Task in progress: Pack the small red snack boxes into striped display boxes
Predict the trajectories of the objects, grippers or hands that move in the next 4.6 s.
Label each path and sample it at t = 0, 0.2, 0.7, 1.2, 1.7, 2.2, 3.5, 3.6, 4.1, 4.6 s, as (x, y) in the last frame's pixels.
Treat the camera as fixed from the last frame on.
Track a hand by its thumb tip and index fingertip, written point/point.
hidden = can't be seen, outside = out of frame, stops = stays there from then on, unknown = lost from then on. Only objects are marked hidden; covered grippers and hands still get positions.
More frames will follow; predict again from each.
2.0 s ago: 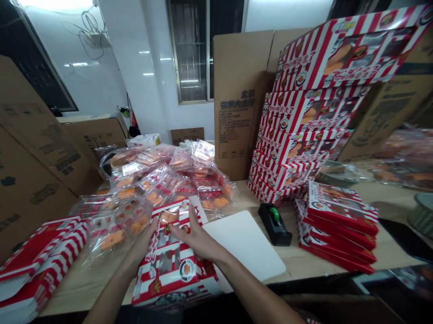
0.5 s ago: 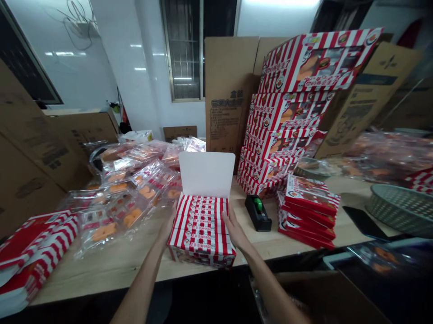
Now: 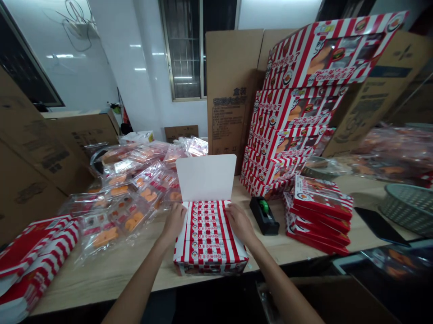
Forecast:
left hand: (186, 211)/(188, 207) (186, 204)/(184, 193) (186, 195)/(185, 197) (223, 212)/(227, 209) (223, 212)/(228, 212) (227, 217)/(227, 214) (195, 204)/(198, 207) (210, 205)/(216, 201) (190, 211)/(189, 200) (185, 262)/(187, 236)
right hand: (227, 212)/(222, 209) (227, 212)/(223, 204) (227, 212)/(230, 200) (239, 209)/(234, 204) (240, 209)/(235, 205) (239, 210)/(234, 205) (231, 223)/(233, 205) (232, 225)/(232, 210) (243, 261)/(235, 237) (239, 253)/(233, 242)

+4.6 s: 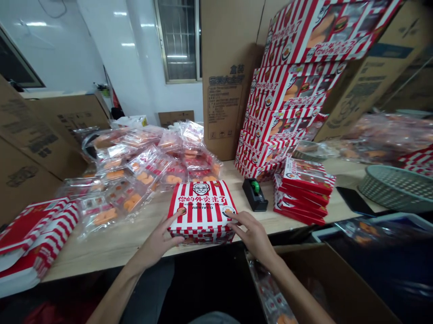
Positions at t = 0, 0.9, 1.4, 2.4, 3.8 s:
red-and-white striped display box with lid: (201, 212) (201, 212) (201, 212) (207, 206) (207, 206)
left hand: (181, 231)/(183, 211) (177, 234)/(181, 228) (178, 234)/(184, 228) (206, 227)/(209, 224) (207, 227)/(212, 219)
right hand: (230, 223)/(225, 214) (220, 232)/(214, 226) (218, 238)/(212, 232) (263, 197)/(262, 199) (216, 227)/(222, 238)

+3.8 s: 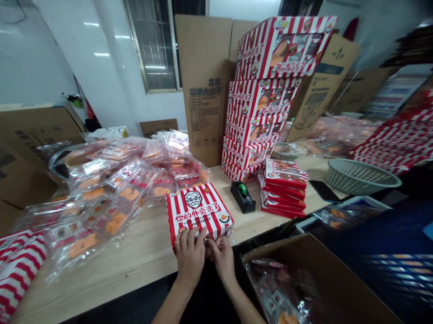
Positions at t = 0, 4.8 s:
red-and-white striped display box with lid: (198, 217) (65, 269)
left hand: (201, 239)/(205, 229) (36, 210)/(39, 205)
right hand: (210, 237)/(217, 247) (166, 246)/(161, 248)

